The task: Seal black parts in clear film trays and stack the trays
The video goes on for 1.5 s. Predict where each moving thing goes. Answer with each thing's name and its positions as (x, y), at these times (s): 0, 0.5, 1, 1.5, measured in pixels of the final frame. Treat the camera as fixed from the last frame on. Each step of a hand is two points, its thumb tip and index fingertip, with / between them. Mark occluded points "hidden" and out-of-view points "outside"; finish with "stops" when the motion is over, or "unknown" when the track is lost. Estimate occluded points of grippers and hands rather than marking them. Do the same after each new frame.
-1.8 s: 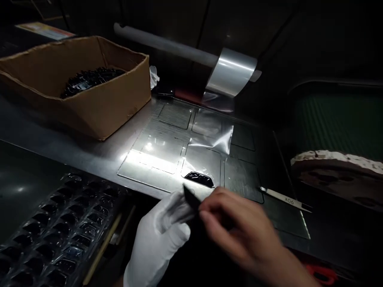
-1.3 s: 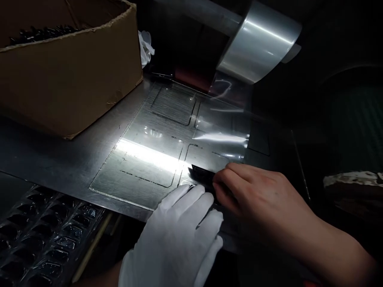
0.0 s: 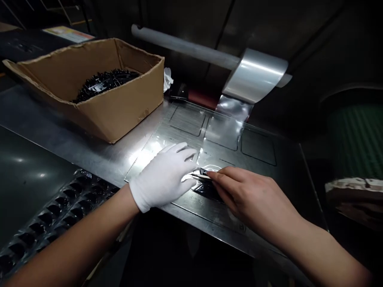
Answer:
small black plastic part: (205, 189) (205, 189) (200, 190) (162, 197)
white-handled utility knife: (204, 177) (278, 215) (311, 223) (381, 286)
left hand: (195, 176)/(196, 173) (198, 179)/(206, 175) (210, 199)/(215, 205) (171, 218)/(178, 220)
right hand: (216, 182)/(210, 178) (295, 225)/(281, 212) (306, 225)/(295, 208) (252, 254)/(238, 228)

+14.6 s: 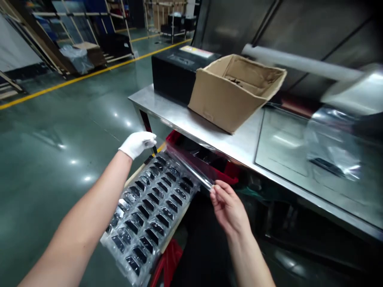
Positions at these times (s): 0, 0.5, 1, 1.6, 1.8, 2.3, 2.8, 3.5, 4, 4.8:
clear film sheet: (186, 166) (153, 198) (158, 200) (110, 255) (125, 232) (140, 217) (142, 213) (142, 212) (144, 212) (146, 211)
left hand: (155, 133)/(155, 136) (120, 143)/(119, 150) (110, 156)/(106, 161) (62, 225)/(62, 227) (80, 233)/(79, 231) (93, 223)/(93, 215) (93, 222)/(93, 216) (94, 221)/(93, 214) (93, 222)/(93, 213) (92, 225)/(97, 213)
right hand: (214, 186)/(218, 182) (191, 222)/(190, 214) (200, 250)/(198, 234) outside outside (135, 281)/(142, 277) (135, 283)/(145, 274) (110, 268)/(127, 259) (129, 284)/(135, 283) (134, 286)/(146, 272)

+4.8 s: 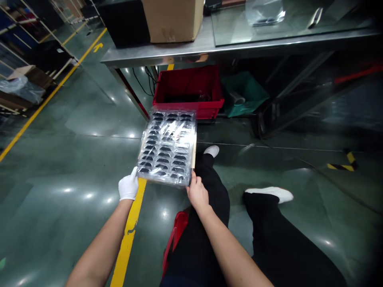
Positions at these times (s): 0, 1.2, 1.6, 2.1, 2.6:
left hand: (137, 177)/(134, 170) (138, 178)/(133, 173) (137, 180)/(126, 168) (185, 156)/(182, 145) (179, 155)/(176, 152)

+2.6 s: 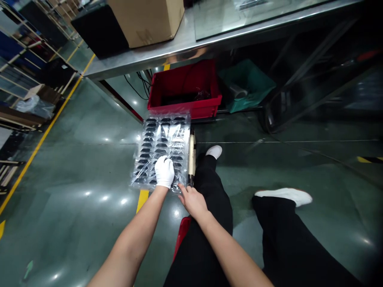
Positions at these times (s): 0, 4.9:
left hand: (174, 162)/(171, 159) (189, 171)/(188, 162)
right hand: (181, 197)/(181, 188) outside

